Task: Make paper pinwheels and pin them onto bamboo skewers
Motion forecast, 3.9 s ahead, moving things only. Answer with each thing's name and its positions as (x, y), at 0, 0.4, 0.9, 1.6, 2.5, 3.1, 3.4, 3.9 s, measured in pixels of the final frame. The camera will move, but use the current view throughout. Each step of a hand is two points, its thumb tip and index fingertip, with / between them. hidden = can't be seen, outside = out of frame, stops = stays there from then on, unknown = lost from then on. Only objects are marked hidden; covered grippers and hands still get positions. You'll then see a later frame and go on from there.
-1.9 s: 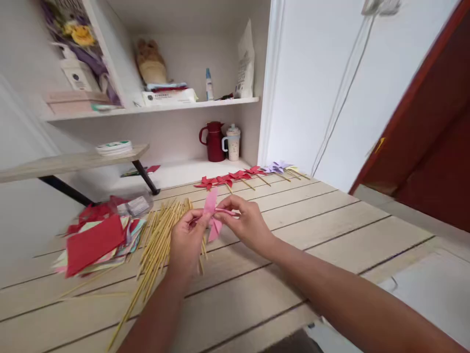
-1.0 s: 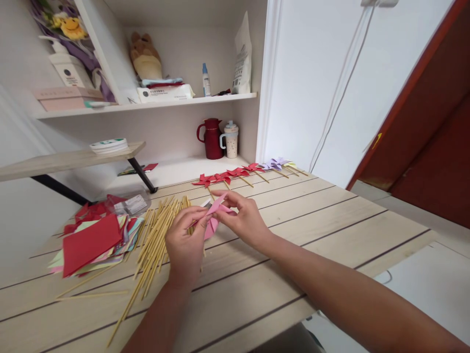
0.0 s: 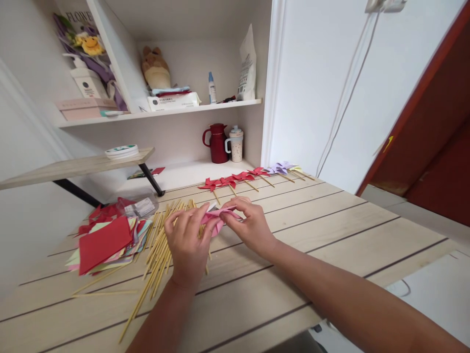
left hand: (217, 218)/(214, 206) (216, 215)/(193, 192) (217, 215)/(213, 209) (220, 217)/(215, 210) (216, 218)/(208, 205) (214, 217)/(211, 217) (211, 217)/(210, 218) (210, 222)/(216, 221)

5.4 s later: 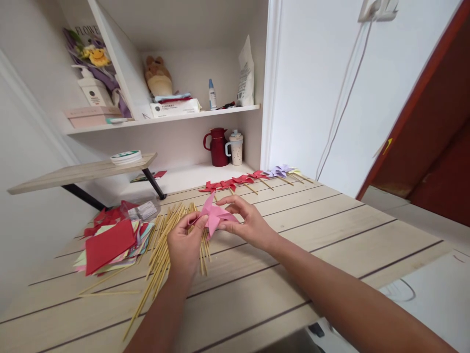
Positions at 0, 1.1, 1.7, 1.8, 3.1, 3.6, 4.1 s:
pink paper pinwheel: (214, 214) (221, 223) (222, 213) (223, 214) (220, 222) stops
left hand: (206, 216)/(202, 213) (215, 225)/(219, 225) (189, 215)/(195, 211) (180, 214)/(188, 210) (174, 229)/(177, 230) (173, 233)/(171, 240) (178, 216)/(183, 221)
right hand: (217, 227)/(217, 206) (222, 218)/(221, 225) (225, 211)/(225, 211) (226, 210)/(225, 210) (222, 218)/(223, 219) stops

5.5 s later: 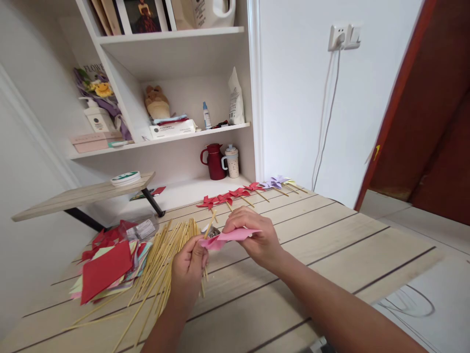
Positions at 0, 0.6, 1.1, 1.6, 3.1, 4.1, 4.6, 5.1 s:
pink paper pinwheel: (224, 237) (222, 240) (222, 241) (223, 240) (223, 238) (220, 248) (221, 244) (222, 241)
bamboo skewer: (208, 231) (212, 230) (215, 230) (217, 229) (217, 230) (205, 230) (208, 228) (217, 231)
left hand: (204, 240)/(208, 248) (201, 244)/(206, 240) (201, 247)/(207, 243) (201, 247)/(207, 247) (202, 247)/(206, 243) (201, 236)/(205, 236) (199, 242)/(204, 238) (209, 247)/(211, 255)
right hand: (230, 228)/(225, 236) (230, 229)/(225, 237) (231, 230)/(225, 238) (232, 229)/(226, 237) (231, 229)/(227, 236) (227, 237)/(224, 244) (230, 234)/(226, 241) (232, 233)/(227, 238)

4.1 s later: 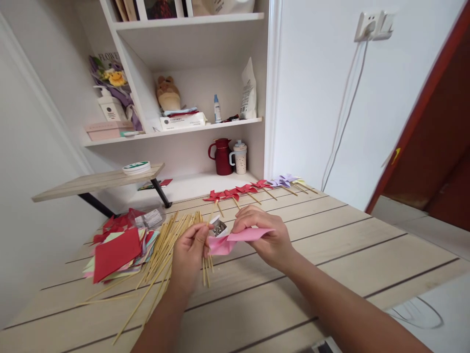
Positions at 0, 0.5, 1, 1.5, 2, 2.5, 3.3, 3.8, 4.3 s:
pink paper pinwheel: (229, 239) (231, 236) (232, 233) (234, 230) stops
bamboo skewer: (213, 222) (216, 220) (226, 224) (232, 221) (234, 219) (234, 220) hidden hidden hidden
left hand: (209, 227)/(212, 227) (207, 232)/(212, 229) (218, 238)/(219, 246) (217, 240)/(222, 234) (216, 239)/(223, 234) (217, 239)/(223, 234) (214, 238)/(220, 234) stops
right hand: (237, 230)/(234, 236) (240, 226)/(236, 233) (243, 225)/(237, 230) (243, 224)/(240, 226) stops

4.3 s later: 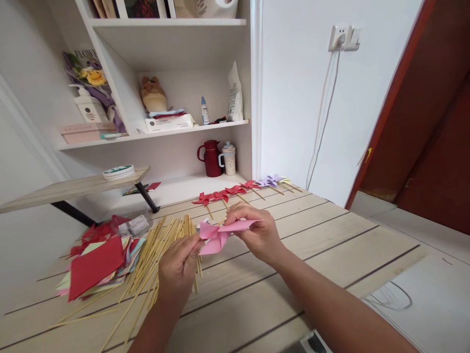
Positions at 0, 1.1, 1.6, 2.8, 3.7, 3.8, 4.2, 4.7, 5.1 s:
pink paper pinwheel: (220, 232) (221, 232) (220, 230) (223, 234) (197, 207) (192, 207) (171, 208) (175, 210) (176, 212)
bamboo skewer: hidden (211, 234) (209, 233) (210, 239) (191, 231) (187, 232) (175, 243) (190, 237) (192, 235)
left hand: (200, 243)/(208, 237) (197, 246)/(204, 239) (194, 246)/(200, 237) (201, 248)/(208, 240) (191, 229)/(196, 231) (188, 229)/(194, 234) (176, 226)/(178, 230) (186, 227)/(188, 226) (189, 229)/(192, 222)
right hand: (228, 225)/(225, 228) (229, 222)/(224, 222) (229, 223)/(227, 211) (226, 221)/(229, 223) (244, 197)/(236, 198) (234, 207)/(226, 222) (197, 260)/(199, 273) (196, 251)/(195, 250) (203, 239)/(203, 234)

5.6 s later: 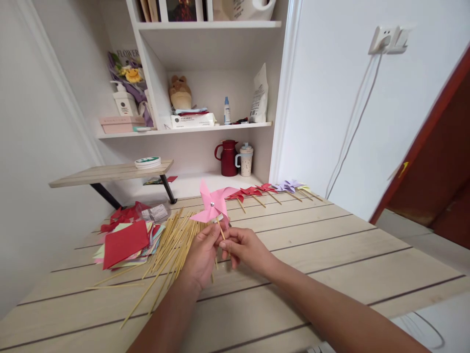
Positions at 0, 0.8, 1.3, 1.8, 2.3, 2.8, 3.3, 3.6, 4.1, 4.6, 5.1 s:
pink paper pinwheel: (213, 204) (213, 203) (210, 206) (207, 209) (213, 201) (209, 201) (208, 202) (208, 204) (234, 187) (267, 171) (292, 178)
bamboo skewer: (221, 230) (223, 226) (221, 228) (220, 230) (218, 216) (217, 218) (215, 218) (217, 225) (235, 209) (275, 190) (301, 190)
left hand: (222, 225)/(227, 227) (203, 218)/(207, 232) (197, 215)/(197, 224) (192, 214)/(191, 224) (171, 215)/(187, 211) (179, 215)/(194, 217) (184, 215)/(195, 220) (186, 216)/(194, 221) (188, 217)/(193, 222) (192, 219)/(194, 224) (194, 225)/(195, 230)
right hand: (217, 242)/(222, 250) (221, 236)/(224, 247) (222, 238)/(223, 248) (220, 241)/(224, 251) (223, 233)/(218, 245) (223, 235)/(217, 248) (223, 236)/(217, 249) (219, 235)/(216, 245) (230, 219)/(228, 216) (280, 197)/(281, 197) (308, 196)/(304, 196)

